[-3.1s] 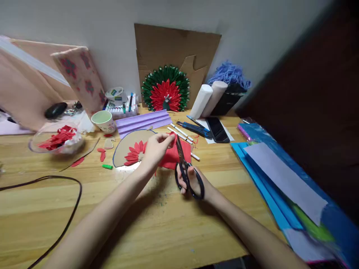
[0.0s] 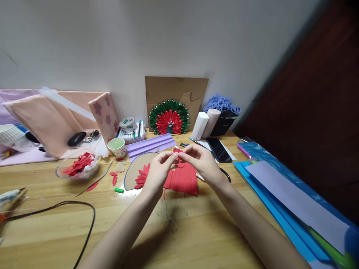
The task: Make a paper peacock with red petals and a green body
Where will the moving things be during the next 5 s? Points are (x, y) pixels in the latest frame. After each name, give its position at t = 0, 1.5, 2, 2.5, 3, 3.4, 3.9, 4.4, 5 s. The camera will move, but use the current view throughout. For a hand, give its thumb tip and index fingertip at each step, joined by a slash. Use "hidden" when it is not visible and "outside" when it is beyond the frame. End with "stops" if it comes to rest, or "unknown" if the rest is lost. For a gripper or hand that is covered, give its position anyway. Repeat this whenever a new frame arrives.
small red paper petal: (177, 152) (175, 157) (173, 164) (172, 161) (172, 159) (175, 156) (175, 153) (175, 157) (176, 157)
left hand: (181, 153)/(180, 155) (172, 161)/(177, 156) (174, 163)/(178, 160) (172, 164)/(176, 152) (168, 160)/(178, 156) (170, 159)/(178, 153) (169, 158)/(174, 153) (170, 157)/(171, 159) (173, 161)/(181, 155)
right hand: (179, 152)/(182, 155) (180, 159)/(177, 157) (180, 167)/(175, 164) (172, 166)/(172, 160) (175, 159)/(174, 159) (177, 155)/(177, 157) (177, 159)/(173, 150) (178, 157)/(175, 159) (178, 158)/(177, 158)

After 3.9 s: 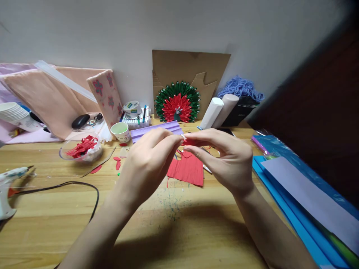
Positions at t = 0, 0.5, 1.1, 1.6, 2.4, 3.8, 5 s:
small red paper petal: (186, 141) (185, 145) (186, 145) (186, 147) (184, 147) (177, 141) (175, 141)
left hand: (178, 146)/(184, 141) (180, 145)/(180, 147) (182, 151)/(193, 144) (184, 153)/(196, 145) (187, 150)/(183, 143) (188, 147)/(182, 127) (182, 142)/(175, 130)
right hand: (187, 148)/(184, 137) (188, 146)/(184, 147) (188, 147)/(186, 147) (189, 147)/(188, 146) (189, 150)/(187, 151) (181, 147)/(181, 153) (182, 142)/(181, 145)

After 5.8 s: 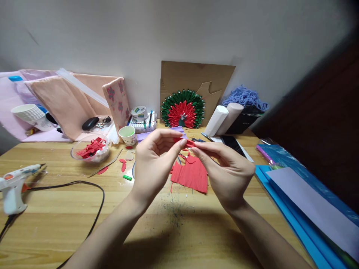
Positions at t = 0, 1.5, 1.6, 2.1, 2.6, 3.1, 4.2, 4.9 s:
left hand: (188, 142)/(184, 137) (183, 149)/(188, 141) (182, 149)/(189, 142) (180, 146)/(186, 144) (177, 144)/(186, 144) (178, 147)/(187, 138) (190, 147)/(189, 135) (179, 144)/(187, 136)
right hand: (195, 151)/(195, 143) (198, 152)/(195, 147) stops

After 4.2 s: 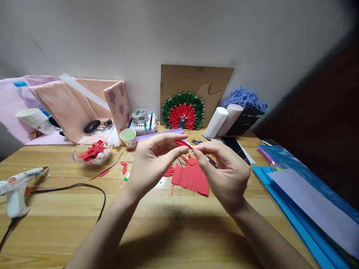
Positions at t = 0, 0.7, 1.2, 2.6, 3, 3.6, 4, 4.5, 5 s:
small red paper petal: (184, 144) (186, 146) (182, 149) (190, 150) (190, 151) (160, 136) (156, 134) stops
red crepe paper sheet: (191, 177) (191, 177) (191, 177) (191, 177) (191, 177) (192, 171) (202, 193) (199, 185) (199, 185)
left hand: (190, 149)/(189, 137) (179, 146)/(187, 139) (173, 148)/(178, 148) (191, 153)/(187, 137) (193, 156)/(191, 142) (164, 142)/(162, 129) (160, 141)/(157, 128) stops
right hand: (196, 153)/(194, 151) (196, 154)/(194, 151) (194, 156)/(192, 155) (191, 153)/(194, 143) (188, 156)/(188, 151) (174, 189)/(174, 186) (183, 174)/(182, 177) (170, 168)/(167, 169) (166, 167)/(164, 169)

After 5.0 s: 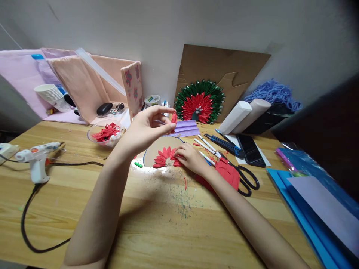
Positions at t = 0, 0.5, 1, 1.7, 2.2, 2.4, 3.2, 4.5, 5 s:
small red paper petal: (174, 118) (170, 117) (166, 113) (166, 113) (157, 117) (176, 138) (190, 139) (192, 137) (195, 139)
left hand: (179, 128)/(176, 112) (175, 124)/(173, 111) (171, 120)/(168, 108) (172, 119)/(169, 108) (162, 123)/(160, 110) (177, 145)/(183, 129) (189, 145)/(188, 143) (193, 141)/(195, 143) (196, 137)/(194, 140)
right hand: (176, 156)/(174, 158) (175, 156)/(174, 158) (178, 157)/(175, 158) (178, 154)/(175, 155) (179, 149)/(178, 150) (189, 138)/(185, 136) (195, 137)/(198, 136) (195, 141)/(196, 137) (195, 141)/(196, 136)

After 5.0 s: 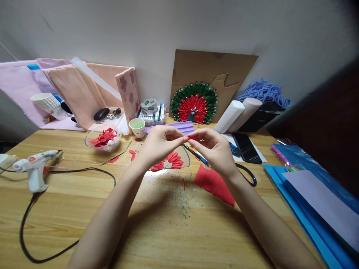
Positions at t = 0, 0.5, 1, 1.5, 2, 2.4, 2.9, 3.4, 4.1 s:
left hand: (190, 138)/(189, 141) (190, 139)/(191, 136) (189, 137)/(190, 136) (189, 137)/(191, 135) (190, 137)/(193, 134) (189, 136)/(194, 135) (193, 138)/(193, 134) stops

